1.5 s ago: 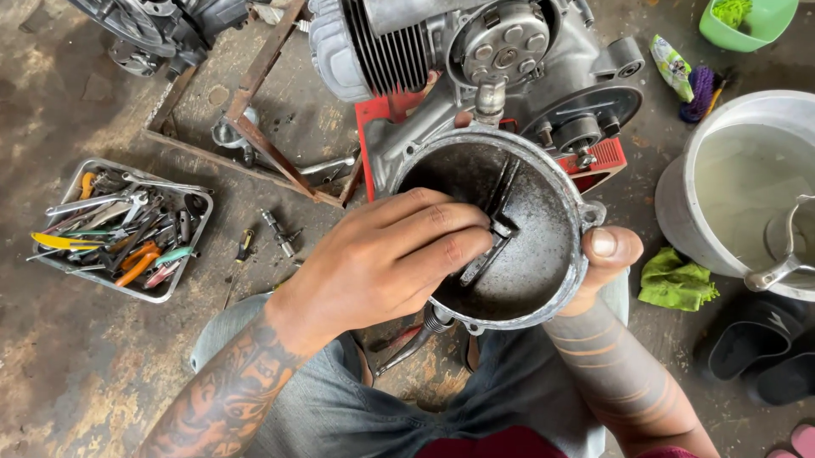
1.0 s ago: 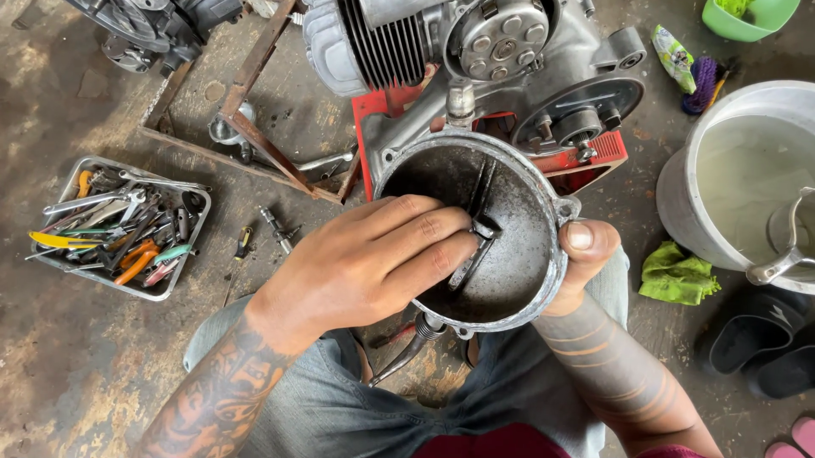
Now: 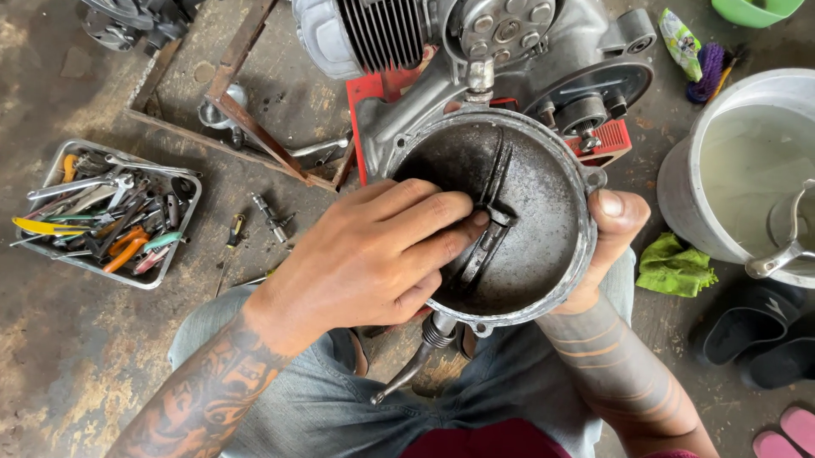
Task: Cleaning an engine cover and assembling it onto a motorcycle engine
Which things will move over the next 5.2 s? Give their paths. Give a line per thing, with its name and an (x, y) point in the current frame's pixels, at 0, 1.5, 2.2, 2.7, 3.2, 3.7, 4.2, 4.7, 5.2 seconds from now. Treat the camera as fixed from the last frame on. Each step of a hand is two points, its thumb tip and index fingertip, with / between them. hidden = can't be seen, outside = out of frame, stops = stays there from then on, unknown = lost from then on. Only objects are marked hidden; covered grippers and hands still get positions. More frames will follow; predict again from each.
round metal engine cover: (489, 216) (629, 131) (572, 77) (518, 84) (495, 73) (504, 73) (524, 67) (511, 60) (503, 60)
left hand: (438, 259)/(471, 223) (414, 204)/(447, 162) (468, 246)/(485, 229) (489, 211)/(484, 172) (482, 198)/(471, 159) (479, 187)/(466, 144) (488, 183)/(471, 129) (496, 178)/(472, 123) (495, 168)/(463, 113)
right hand: (611, 203)/(516, 152) (651, 152)/(705, 62) (564, 76)/(633, 2) (502, 92)/(563, 26) (474, 78)/(539, 20) (486, 70)/(543, 22) (508, 57)/(581, 21) (496, 50)/(562, 11) (485, 51)/(559, 12)

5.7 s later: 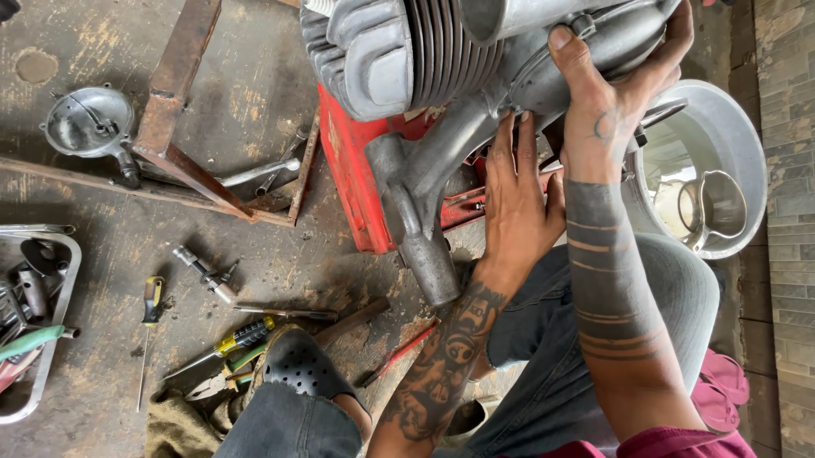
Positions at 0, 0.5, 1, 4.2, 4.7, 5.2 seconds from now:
round metal engine cover: (586, 53) (587, 55) (598, 38) (691, 32) stops
left hand: (557, 178)/(525, 119) (558, 177)/(529, 115) (554, 171)/(534, 107) (593, 21)/outside (592, 20)/outside (575, 36)/outside
right hand: (560, 43)/outside (558, 36)/(686, 3) (532, 76)/(676, 5) (508, 172)/(512, 160) (529, 172)/(522, 161) (604, 149)/(580, 146)

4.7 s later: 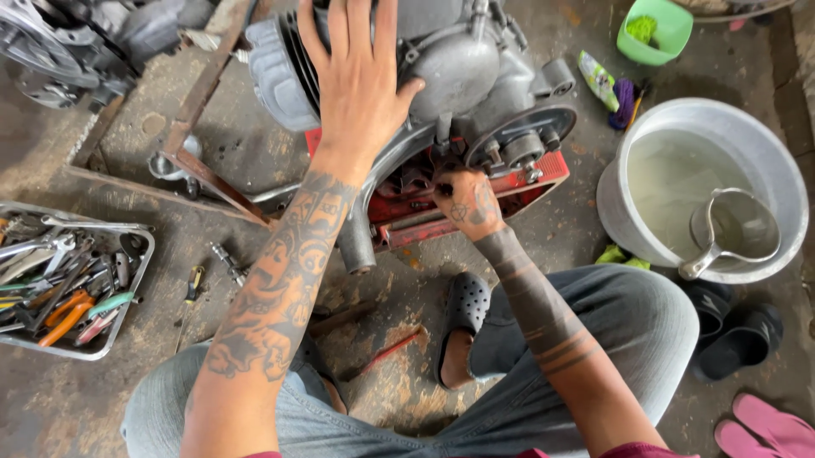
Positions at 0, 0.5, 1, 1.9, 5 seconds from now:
small metal bolt: hidden (450, 168) (504, 66) (499, 64) (490, 52)
left hand: (421, 77)/outside (419, 88)/outside (406, 98)/outside (418, 89)/outside (404, 80)/(381, 38)
right hand: (442, 191)/(438, 183) (469, 167)/(453, 165) (516, 80)/(517, 64) (508, 79)/(509, 68) (493, 54)/(497, 67)

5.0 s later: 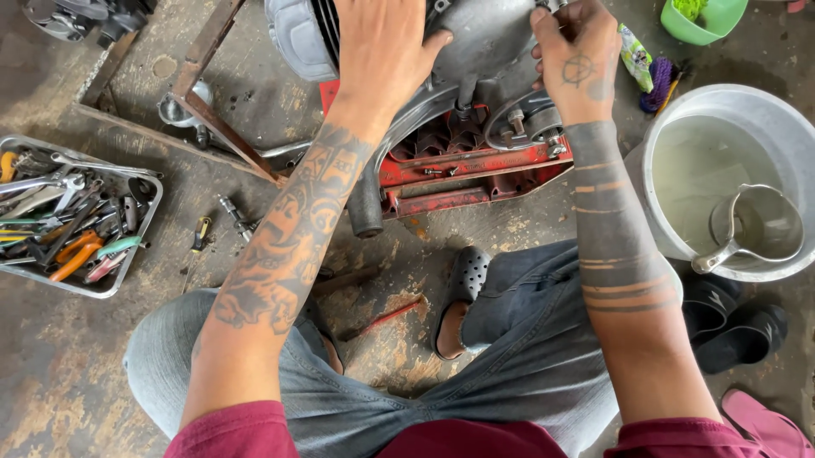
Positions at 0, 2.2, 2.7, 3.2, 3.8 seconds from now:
right hand: (545, 12)/(546, 28) (557, 10)/(571, 15) (448, 173)/(460, 162) (454, 182)/(452, 174) (468, 176)/(452, 165)

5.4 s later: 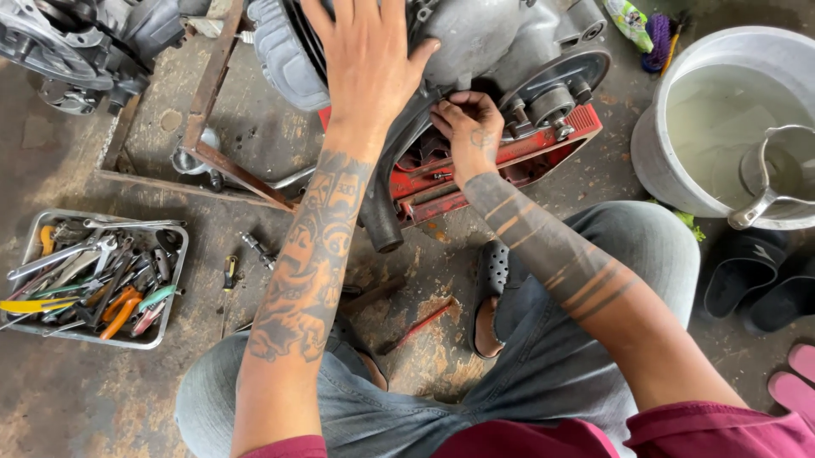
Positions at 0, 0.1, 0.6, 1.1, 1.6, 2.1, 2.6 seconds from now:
right hand: (448, 104)/(455, 99) (447, 104)/(454, 99) (447, 97)/(456, 98) (452, 90)/(457, 101) (443, 92)/(441, 93) (448, 91)/(432, 88) (444, 86)/(439, 88)

